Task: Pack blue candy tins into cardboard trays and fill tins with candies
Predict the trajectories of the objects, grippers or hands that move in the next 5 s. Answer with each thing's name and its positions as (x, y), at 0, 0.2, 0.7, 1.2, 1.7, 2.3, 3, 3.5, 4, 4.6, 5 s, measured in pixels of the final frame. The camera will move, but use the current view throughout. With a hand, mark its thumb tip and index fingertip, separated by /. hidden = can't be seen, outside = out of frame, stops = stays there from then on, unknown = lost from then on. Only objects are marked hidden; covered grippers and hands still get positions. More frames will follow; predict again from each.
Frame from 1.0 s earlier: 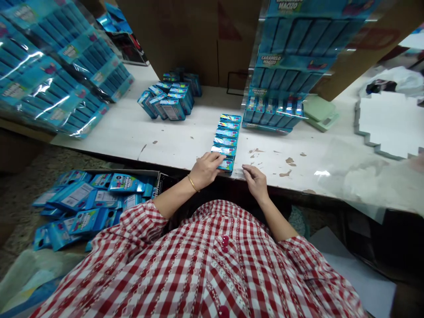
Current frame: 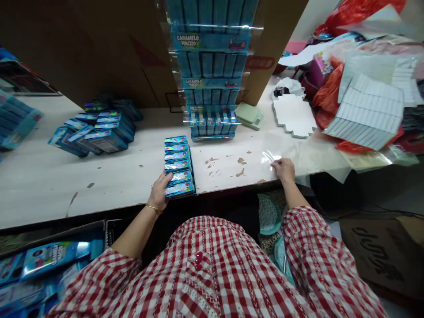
blue candy box: (179, 189) (183, 193) (186, 192) (186, 192) (186, 192) (186, 192) (180, 211) (174, 219) (170, 213) (170, 217) (176, 213)
tray filled with blue candy boxes: (178, 166) (180, 170) (173, 170) (173, 170) (173, 170) (173, 170) (180, 186) (174, 193) (171, 188) (172, 192) (175, 189)
clear plastic bag: (278, 156) (277, 156) (175, 162) (168, 163) (159, 148) (139, 93) (154, 143) (149, 154) (146, 152) (145, 146) (150, 155)
left hand: (175, 173)/(177, 167) (172, 180)/(167, 170) (185, 171)/(190, 174) (171, 179)/(166, 183) (137, 159)/(129, 150) (124, 125)/(129, 122) (152, 159)/(158, 160) (144, 179)/(135, 169) (139, 164)/(141, 164) (141, 179)/(146, 181) (145, 179)/(149, 183)
right hand: (272, 164)/(274, 163) (283, 156)/(282, 158) (186, 174)/(180, 164) (188, 172)/(191, 176) (200, 144)/(199, 143) (176, 109)/(179, 108) (177, 150)/(177, 154) (176, 166)/(176, 158) (169, 153)/(169, 158) (174, 170)/(175, 171) (176, 167)/(179, 170)

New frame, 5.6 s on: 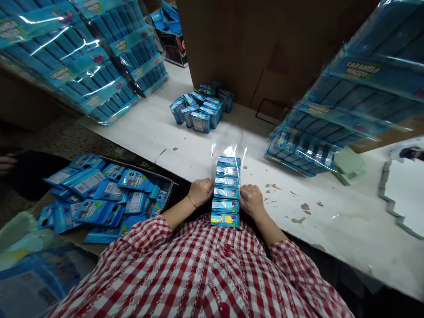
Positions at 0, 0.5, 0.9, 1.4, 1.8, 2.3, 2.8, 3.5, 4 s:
blue candy box: (225, 220) (225, 221) (195, 184) (188, 179) (189, 175) (193, 168) (195, 168) (315, 124) (324, 133)
tray filled with blue candy boxes: (227, 191) (229, 193) (217, 172) (213, 170) (214, 168) (218, 169) (220, 169) (356, 139) (355, 149)
clear plastic bag: (228, 163) (230, 187) (219, 172) (212, 171) (213, 170) (218, 171) (219, 169) (364, 138) (361, 147)
left hand: (213, 186)/(210, 189) (209, 221)/(205, 224) (183, 173)/(185, 177) (188, 184)/(189, 175) (191, 181)/(192, 174) (193, 174)/(198, 170) (189, 164)/(190, 167) (302, 108)/(296, 114) (305, 110)/(302, 113)
right hand: (239, 192)/(240, 197) (242, 226)/(244, 235) (207, 208)/(205, 212) (247, 152)/(247, 153) (246, 159)/(248, 160) (252, 167)/(255, 170) (252, 165)/(254, 167) (386, 138)/(389, 146) (390, 144)/(378, 147)

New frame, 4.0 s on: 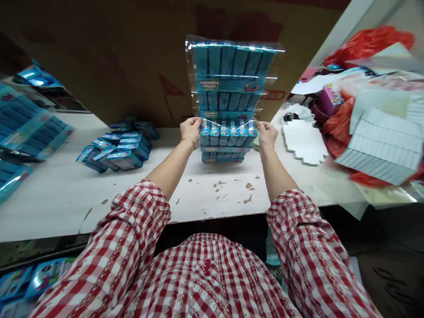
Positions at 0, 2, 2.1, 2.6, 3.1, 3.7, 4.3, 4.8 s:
white and blue foldable cardboard tray: hidden hidden (167, 205) (164, 217) (180, 201) (172, 200) (179, 196) (181, 197)
flat white cardboard blanks: hidden hidden (179, 187) (189, 200) (238, 197) (287, 194) stops
left hand: (201, 116)/(202, 118) (199, 224)/(204, 204) (157, 243)/(173, 217) (159, 223)/(160, 220) (162, 221)/(161, 225) (140, 221)/(147, 220) (170, 221)/(174, 222) (176, 220)/(172, 225)

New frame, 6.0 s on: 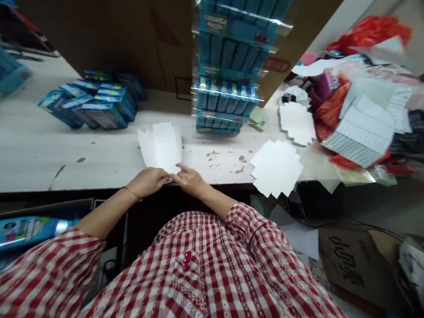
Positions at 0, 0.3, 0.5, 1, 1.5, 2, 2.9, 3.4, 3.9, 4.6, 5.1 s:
white and blue foldable cardboard tray: (162, 148) (163, 147) (159, 146) (152, 150) (152, 149) (152, 148) (158, 150) (158, 154) (167, 176) (175, 187) (174, 189)
left hand: (170, 178)/(166, 184) (171, 186)/(169, 186) (165, 179)/(169, 182) (164, 174)/(168, 172) (166, 169)/(169, 166) (163, 177)/(169, 163) (166, 181)/(168, 176) (135, 150)/(126, 140) (147, 160)/(152, 151) (157, 164)/(158, 169) (160, 167)/(153, 159)
right hand: (175, 177)/(171, 177) (175, 176)/(169, 174) (175, 177)/(163, 170) (182, 174)/(167, 165) (172, 177)/(164, 173) (171, 173)/(165, 170) (171, 175)/(173, 177) (167, 186)/(167, 182) (168, 218)/(167, 218) (179, 159)/(180, 157) (173, 160)/(172, 164)

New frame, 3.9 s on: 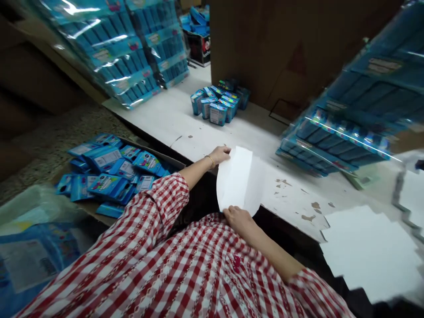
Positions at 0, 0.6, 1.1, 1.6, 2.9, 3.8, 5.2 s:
white and blue foldable cardboard tray: (238, 180) (237, 192) (235, 193) (234, 194) (235, 195) (239, 168) (253, 176)
left hand: (230, 159)/(235, 153) (234, 166)/(232, 169) (234, 169)/(231, 159) (236, 169)/(231, 164) (235, 166)/(235, 160) (233, 181)/(229, 178) (241, 183)/(234, 182)
right hand: (225, 216)/(222, 214) (253, 171)/(252, 169) (248, 169)/(244, 172) (244, 163)/(245, 169) (243, 168)/(243, 165) (243, 181)/(244, 178) (251, 189)/(256, 190)

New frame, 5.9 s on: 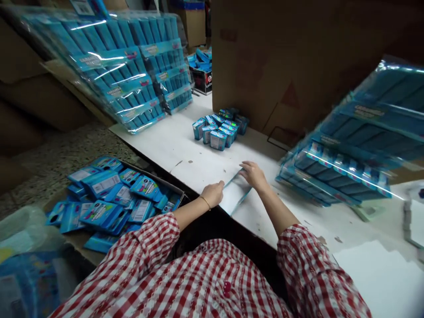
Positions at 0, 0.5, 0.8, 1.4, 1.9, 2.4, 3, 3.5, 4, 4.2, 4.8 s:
white and blue foldable cardboard tray: (235, 192) (236, 195) (236, 195) (236, 195) (236, 195) (236, 195) (236, 195) (236, 195) (236, 194) (244, 200) (244, 198)
bunch of three blue candy boxes: (221, 137) (219, 137) (225, 138) (228, 140) (224, 155) (219, 161) (252, 178) (248, 178) (250, 174) stops
blue candy box: hidden hidden (231, 125) (230, 125) (224, 136) (221, 141) stops
left hand: (221, 194)/(223, 188) (214, 146)/(208, 134) (226, 151)/(219, 131) (228, 147)/(223, 124) (223, 166)/(216, 141) (220, 173)/(216, 146) (249, 195)/(251, 160) (242, 193)/(247, 169) (229, 188)/(238, 176) (235, 195)/(237, 182) (209, 136)/(207, 129)
right hand: (240, 171)/(239, 166) (215, 139)/(221, 122) (224, 146)/(221, 131) (236, 126)/(233, 129) (233, 140)/(224, 141) (232, 151)/(229, 148) (266, 173)/(263, 169) (250, 172)/(251, 162) (266, 172)/(269, 161) (253, 170)/(253, 160) (219, 139)/(227, 134)

